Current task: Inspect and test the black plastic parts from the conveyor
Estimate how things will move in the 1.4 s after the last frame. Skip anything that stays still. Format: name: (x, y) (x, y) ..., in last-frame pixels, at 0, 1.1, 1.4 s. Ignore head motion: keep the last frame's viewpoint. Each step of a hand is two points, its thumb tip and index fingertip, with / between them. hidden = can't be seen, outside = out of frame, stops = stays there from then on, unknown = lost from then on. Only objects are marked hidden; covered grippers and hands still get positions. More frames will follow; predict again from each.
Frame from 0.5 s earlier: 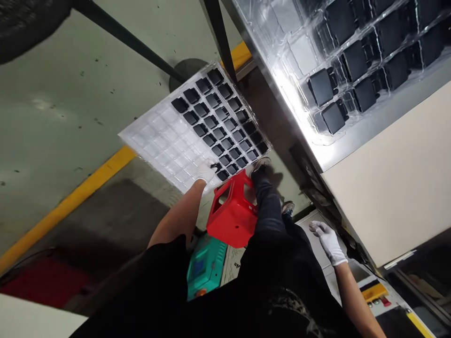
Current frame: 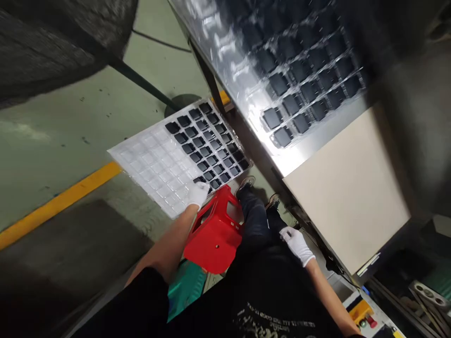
black plastic part: (199, 180) (205, 197) (205, 197)
left hand: (219, 180)/(217, 180) (282, 295)/(282, 277) (252, 309)/(259, 284)
right hand: (281, 231)/(281, 235) (292, 259)/(300, 272) (245, 288)/(258, 281)

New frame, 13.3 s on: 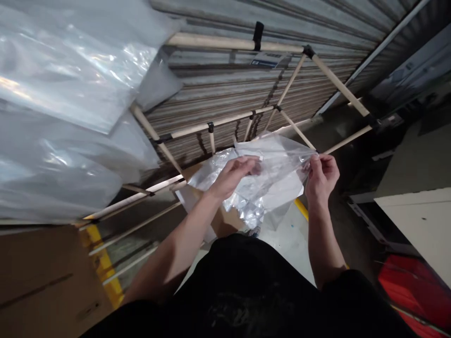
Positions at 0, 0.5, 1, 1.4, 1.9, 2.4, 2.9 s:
clear plastic bag: (271, 174) (245, 188) (201, 176) (223, 186) (230, 232) (222, 221) (245, 197)
left hand: (251, 159)/(261, 164) (260, 143)/(254, 148) (212, 126)/(190, 149) (176, 153)/(158, 165) (267, 203)/(243, 196) (179, 190)/(162, 190) (274, 157)/(276, 157)
right hand: (312, 152)/(312, 159) (265, 219)/(265, 222) (256, 159)/(260, 135) (285, 144)/(279, 147) (262, 182)/(261, 194) (294, 180)/(296, 188) (279, 179)/(292, 165)

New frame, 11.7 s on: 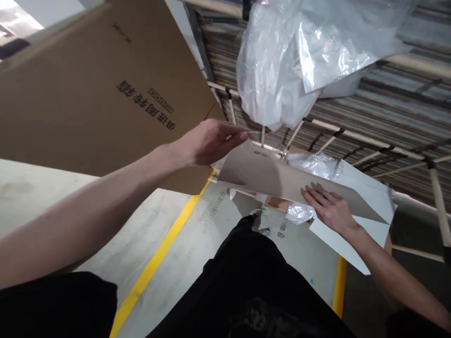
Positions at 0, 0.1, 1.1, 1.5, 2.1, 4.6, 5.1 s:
clear plastic bag: hidden hidden (249, 156) (236, 169) (228, 177) (302, 181) (283, 206)
white cardboard sheet: (296, 183) (294, 186) (300, 170) (317, 189) (284, 212) (283, 200) (281, 209)
right hand: (320, 202)/(303, 192) (313, 200)/(298, 192) (346, 225)/(340, 207) (350, 208)/(325, 195) (289, 196)/(286, 197) (332, 226)/(332, 229) (314, 277)/(310, 274)

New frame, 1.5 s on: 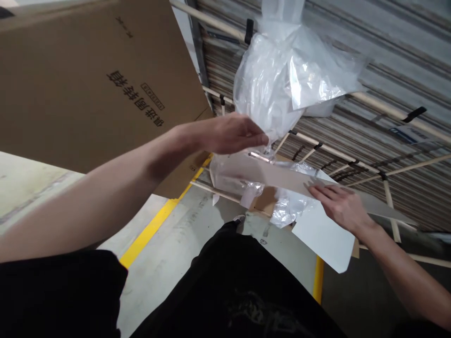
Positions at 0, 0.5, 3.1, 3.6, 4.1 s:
clear plastic bag: (239, 162) (226, 172) (288, 184) (270, 207) (270, 206)
white cardboard sheet: (303, 183) (276, 204) (271, 200) (268, 210) (268, 207)
right hand: (328, 198)/(310, 188) (278, 193)/(276, 194) (312, 222)/(312, 226) (297, 271)/(294, 269) (279, 249)/(281, 246)

